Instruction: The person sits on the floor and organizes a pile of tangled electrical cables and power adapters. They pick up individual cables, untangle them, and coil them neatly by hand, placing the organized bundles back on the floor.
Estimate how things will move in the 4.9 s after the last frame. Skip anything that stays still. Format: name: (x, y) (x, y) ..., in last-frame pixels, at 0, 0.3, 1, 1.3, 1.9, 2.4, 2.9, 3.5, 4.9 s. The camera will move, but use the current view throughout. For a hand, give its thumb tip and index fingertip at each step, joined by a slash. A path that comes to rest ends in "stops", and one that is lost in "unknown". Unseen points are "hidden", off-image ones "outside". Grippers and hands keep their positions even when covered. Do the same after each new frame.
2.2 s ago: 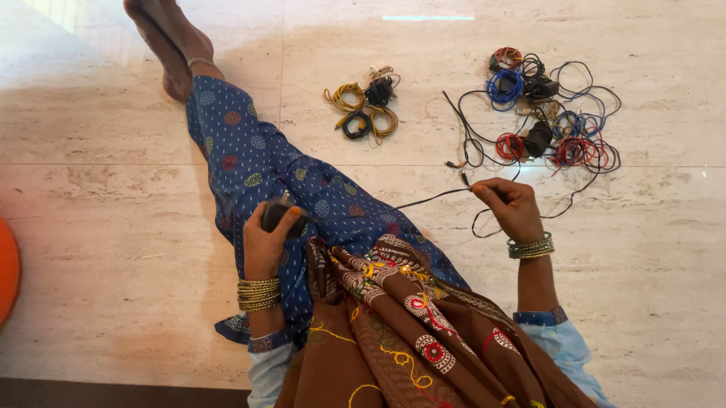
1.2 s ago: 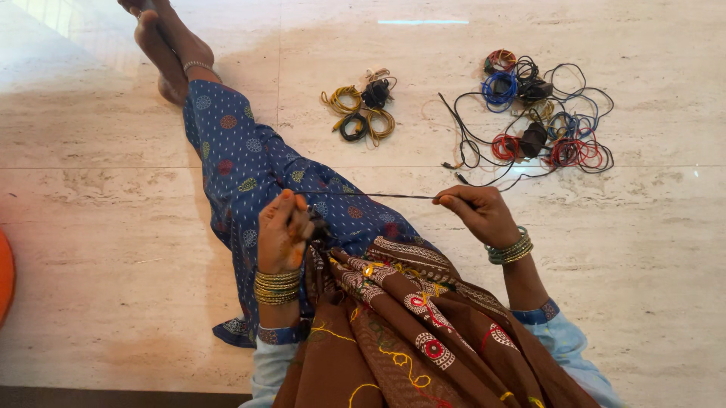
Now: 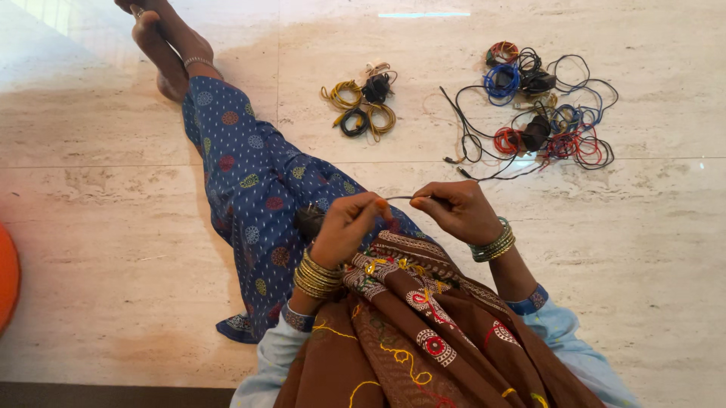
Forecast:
black power adapter with cord: (310, 221) (320, 224) (315, 217) (315, 218) (315, 218) (314, 217) (311, 216) (318, 214) (384, 187)
left hand: (380, 201)/(387, 215) (298, 178)/(313, 190) (179, 175)/(204, 185) (233, 160)/(210, 145) (369, 179)/(378, 191) (277, 157)/(294, 168) (219, 153)/(239, 164) (304, 161)/(284, 149) (358, 176)/(376, 162)
right hand: (417, 203)/(416, 202) (437, 191)/(432, 192) (485, 173)/(481, 171) (487, 169)/(484, 168) (443, 188)/(440, 188) (475, 174)/(468, 174) (508, 166)/(503, 167) (604, 163)/(596, 168) (381, 211)/(381, 168)

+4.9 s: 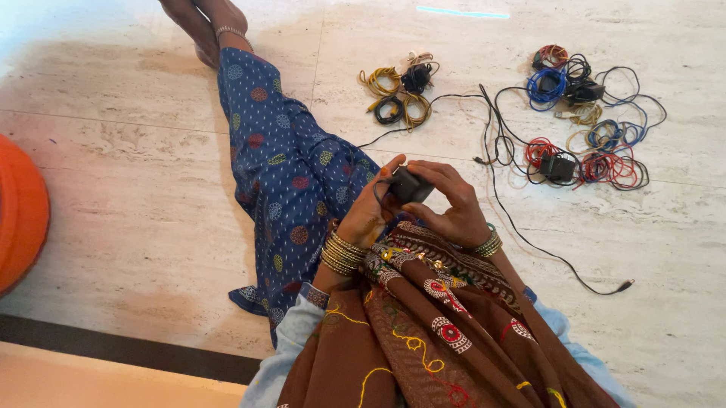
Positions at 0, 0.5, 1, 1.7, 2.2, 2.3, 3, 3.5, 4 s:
black power adapter with cord: (410, 186) (425, 184) (413, 189) (416, 173) (455, 212) (457, 207) (436, 172) (464, 216) (450, 186)
left hand: (384, 172)/(403, 158) (426, 189)/(418, 161) (408, 187)/(413, 168) (423, 180)/(411, 147) (438, 216)/(447, 183) (439, 214)/(447, 179) (439, 185)/(422, 147) (449, 221)/(458, 187) (436, 192)/(434, 163)
right hand: (405, 210)/(411, 166) (451, 174)/(437, 156) (483, 154)/(473, 146) (430, 209)/(430, 202) (469, 179)/(469, 173) (474, 174)/(470, 171) (443, 210)/(443, 201) (474, 197)/(478, 189) (453, 188)/(450, 190)

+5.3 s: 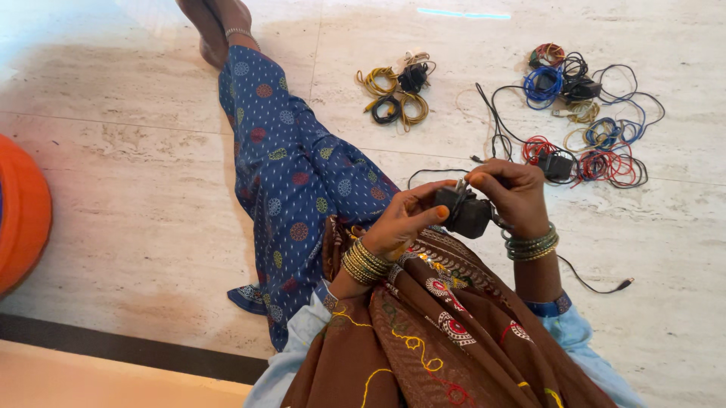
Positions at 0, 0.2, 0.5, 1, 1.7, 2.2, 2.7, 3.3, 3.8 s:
black power adapter with cord: (463, 212) (452, 196) (437, 179) (427, 175) (452, 204) (432, 177) (432, 184) (450, 206) (433, 177)
left hand: (444, 212)/(456, 186) (427, 193)/(444, 174) (425, 182)/(424, 157) (427, 183)/(411, 147) (431, 203)/(442, 179) (427, 185)/(412, 153) (432, 193)/(419, 158) (430, 206)/(441, 180) (429, 185)/(418, 155)
right hand: (472, 176)/(469, 176) (467, 175)/(460, 169) (441, 195)/(436, 198) (455, 202)/(451, 199) (461, 176)/(454, 178) (431, 205)/(426, 208) (444, 213)/(448, 206) (459, 179)/(455, 180) (435, 203)/(431, 210)

